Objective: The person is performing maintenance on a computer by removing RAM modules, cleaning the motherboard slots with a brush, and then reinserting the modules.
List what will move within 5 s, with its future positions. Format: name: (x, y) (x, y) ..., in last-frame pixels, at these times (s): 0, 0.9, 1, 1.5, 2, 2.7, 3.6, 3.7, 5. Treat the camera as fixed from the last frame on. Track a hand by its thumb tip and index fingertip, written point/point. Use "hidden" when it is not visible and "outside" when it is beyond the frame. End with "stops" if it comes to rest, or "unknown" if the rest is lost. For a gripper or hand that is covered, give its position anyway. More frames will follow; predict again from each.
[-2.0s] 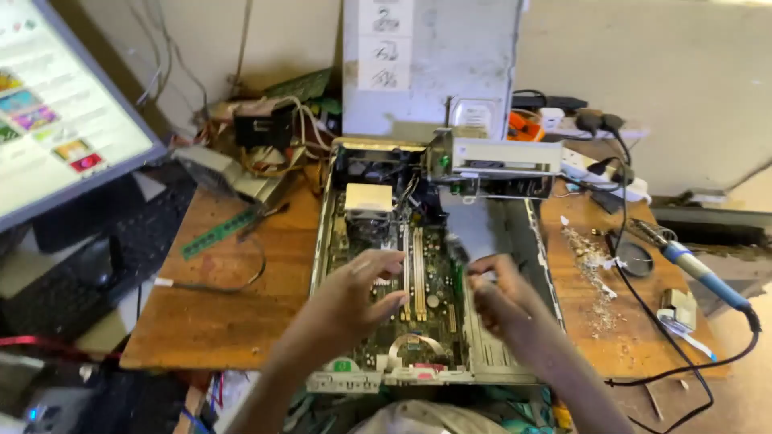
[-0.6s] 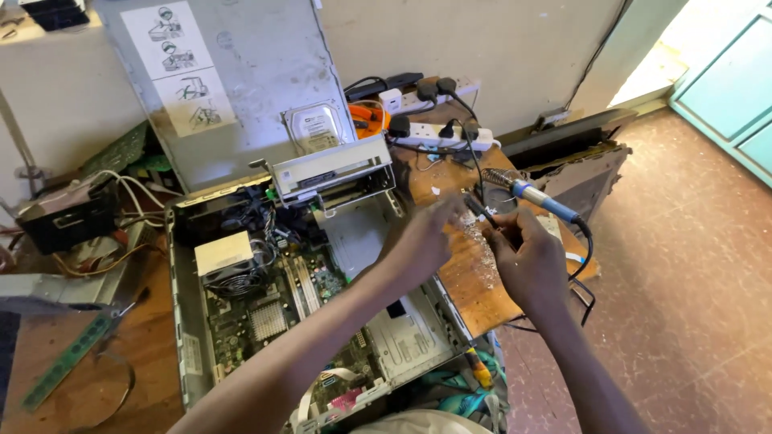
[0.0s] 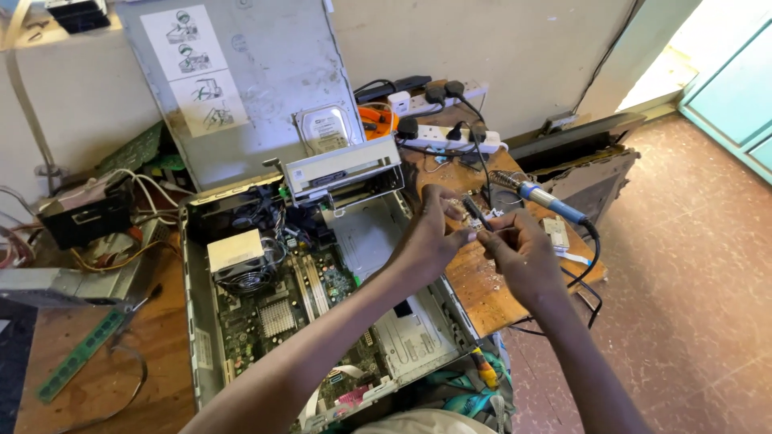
black and pink toothbrush: (491, 230) (447, 258) (404, 267) (320, 329) (318, 335) (317, 319) (330, 348) (319, 314) (340, 363)
left hand: (472, 231)/(454, 199) (401, 257)/(413, 236) (335, 274)/(352, 256) (288, 367)/(286, 314) (290, 362)/(290, 311) (291, 356)/(287, 319) (290, 356)/(287, 311) (292, 355)/(291, 320) (282, 344)/(288, 321)
right hand: (481, 233)/(488, 230) (444, 251)/(442, 232) (408, 284)/(399, 254) (327, 346)/(322, 323) (319, 351)/(320, 335) (321, 330)/(328, 321) (334, 364)/(340, 352) (311, 331)/(323, 324) (338, 381)/(340, 377)

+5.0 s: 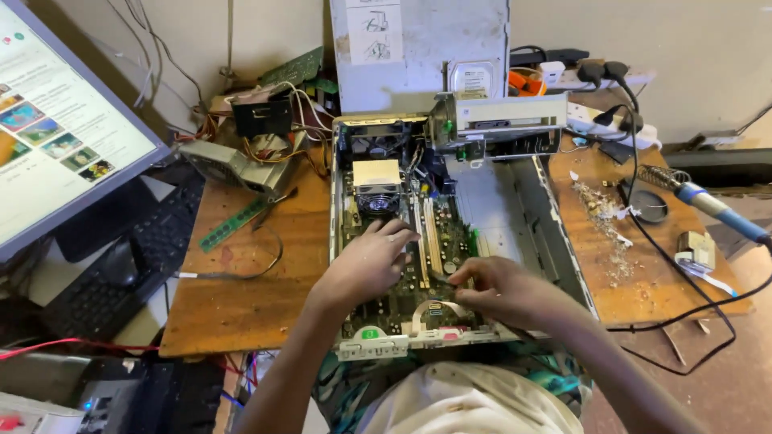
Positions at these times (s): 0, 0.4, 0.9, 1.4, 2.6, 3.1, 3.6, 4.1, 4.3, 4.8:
black and pink toothbrush: (463, 286) (439, 281) (437, 279) (424, 245) (447, 267) (439, 252) (435, 242) (443, 233) (449, 256) (448, 264)
right hand: (461, 299)/(458, 299) (435, 297)/(434, 289) (430, 292)/(435, 288) (423, 258)/(424, 252) (452, 272)/(437, 268) (450, 264)/(449, 260) (445, 253)/(445, 252) (451, 240)/(449, 235) (462, 261)/(465, 259) (461, 269)/(463, 269)

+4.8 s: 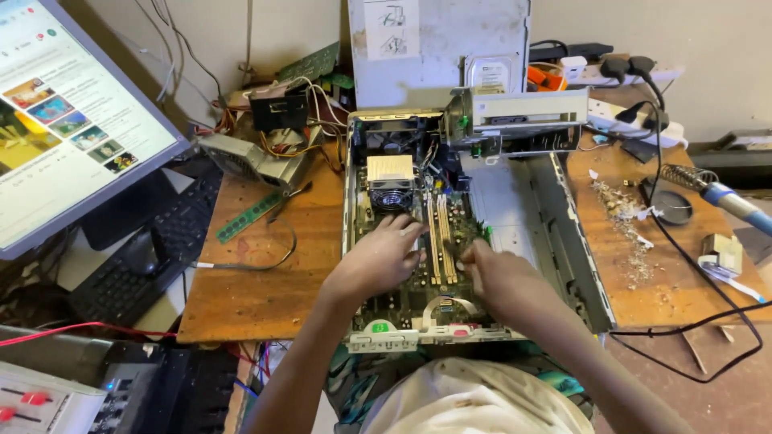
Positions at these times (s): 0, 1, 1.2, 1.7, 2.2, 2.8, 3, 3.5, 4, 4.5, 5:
black and pink toothbrush: (460, 262) (474, 264) (469, 257) (477, 281) (486, 290) (486, 267) (462, 255) (464, 245) (466, 269) (511, 282) (491, 282)
left hand: (420, 255)/(421, 232) (428, 219)/(438, 189) (432, 222)/(436, 186) (436, 220)/(440, 193) (440, 282)/(437, 230) (439, 286)/(434, 225) (440, 292)/(430, 220) (434, 286)/(424, 225) (437, 289)/(422, 227) (427, 284)/(419, 216) (435, 287)/(424, 222)
right hand: (473, 267)/(475, 268) (473, 271)/(468, 257) (468, 265)/(466, 250) (488, 289)/(478, 283) (495, 301)/(483, 295) (488, 279)/(482, 268) (469, 264)/(471, 260) (469, 252)/(471, 254) (478, 281)/(478, 280) (517, 289)/(495, 282) (508, 293)/(488, 291)

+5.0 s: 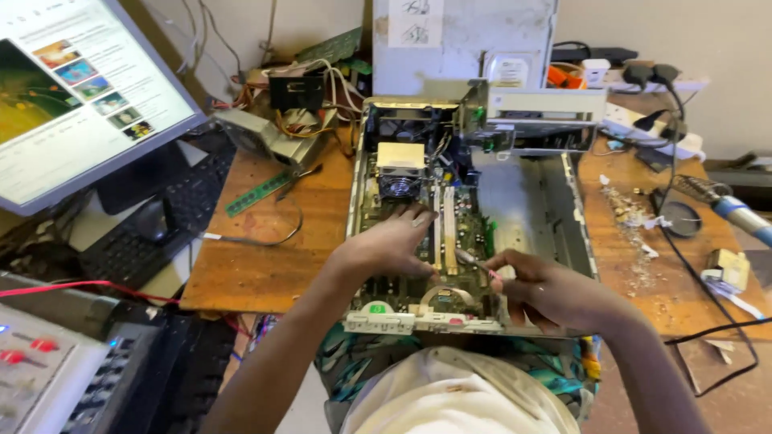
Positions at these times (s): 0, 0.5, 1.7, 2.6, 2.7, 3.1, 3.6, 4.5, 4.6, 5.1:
black and pink toothbrush: (492, 275) (516, 241) (522, 211) (603, 235) (603, 235) (603, 235) (656, 210) (568, 180) (569, 169) (540, 172)
green RAM module: (256, 194) (256, 194) (256, 194) (268, 190) (260, 184) (464, 225) (560, 192) (539, 158) (539, 166) (525, 167)
left hand: (437, 276)/(431, 213) (448, 272)/(440, 229) (448, 235)/(454, 227) (271, 198)/(264, 192) (267, 194)/(259, 190) (473, 212)/(470, 192) (553, 181)/(547, 164) (526, 157)/(537, 135) (527, 164)/(530, 142) (506, 163)/(518, 142)
right hand: (508, 285)/(489, 283) (521, 250)/(512, 242) (525, 215)/(515, 195) (463, 196)/(455, 189) (464, 196)/(457, 189) (620, 212)/(633, 222) (664, 223)/(643, 213) (567, 196)/(562, 206) (569, 184)/(568, 170) (545, 183)/(540, 168)

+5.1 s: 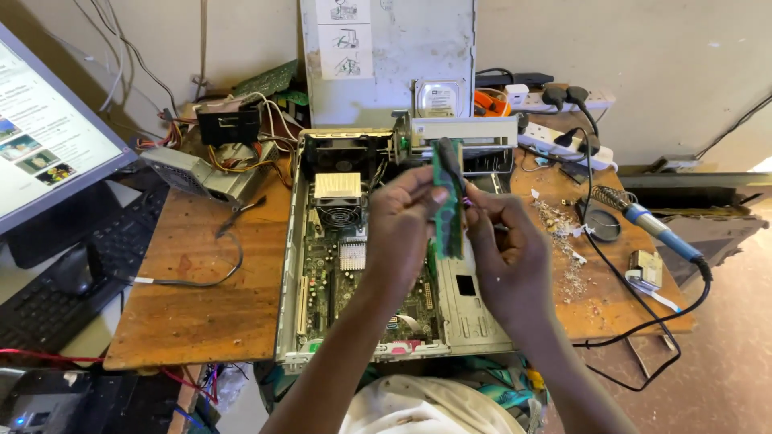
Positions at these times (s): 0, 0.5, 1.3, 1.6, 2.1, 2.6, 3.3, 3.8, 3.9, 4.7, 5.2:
black and pink toothbrush: (466, 201) (468, 212) (500, 269) (431, 271) (410, 280) (407, 270) (412, 213) (412, 301) (434, 304) (453, 268) (553, 236)
green RAM module: (448, 199) (436, 204) (373, 176) (366, 184) (351, 179) (361, 179) (374, 189) (360, 185) (365, 189) (399, 189) (406, 197)
left hand: (435, 193)/(446, 171) (430, 201)/(437, 178) (362, 164)/(381, 143) (337, 152)/(373, 123) (321, 152)/(373, 117) (327, 162)/(394, 139) (344, 166)/(406, 150) (334, 159)/(393, 140) (336, 159)/(401, 143) (386, 167)/(409, 149) (398, 173)/(421, 157)
right hand: (471, 213)/(466, 197) (468, 227)/(464, 215) (505, 290)/(505, 294) (432, 294)/(432, 261) (411, 302)/(405, 284) (405, 293)/(399, 272) (413, 243)/(406, 236) (414, 331)/(408, 298) (438, 330)/(429, 309) (458, 288)/(445, 258) (554, 250)/(556, 236)

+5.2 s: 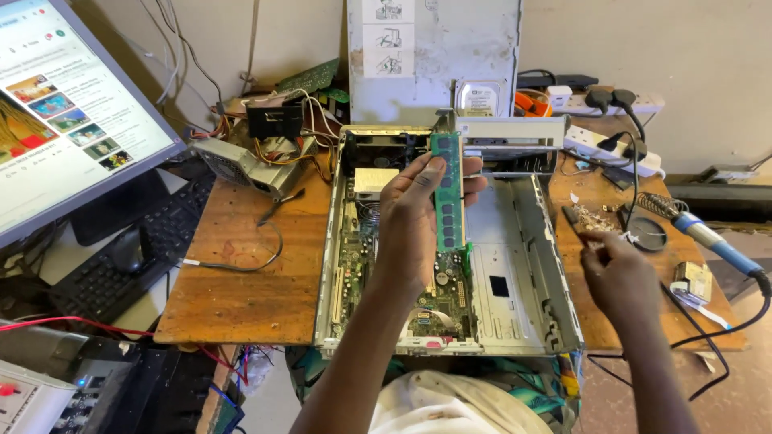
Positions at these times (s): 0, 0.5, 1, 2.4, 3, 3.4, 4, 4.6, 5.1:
black and pink toothbrush: (584, 239) (512, 236) (586, 264) stops
green RAM module: (449, 190) (451, 205) (463, 241) (442, 252) (440, 253) (440, 252) (437, 253) stops
left hand: (438, 167)/(460, 153) (448, 182)/(456, 162) (431, 221)/(436, 214) (454, 290)/(434, 214) (454, 292)/(434, 216) (454, 293)/(434, 216) (442, 290)/(422, 216) (434, 283)/(418, 239) (427, 294)/(421, 270)
right hand: (586, 252)/(588, 239) (523, 229)/(518, 211) (463, 241)/(470, 227) (430, 242)/(435, 239) (425, 248)/(438, 252) (431, 245)/(440, 247) (443, 243)/(437, 237) (436, 244)/(443, 246) (432, 243)/(438, 234)

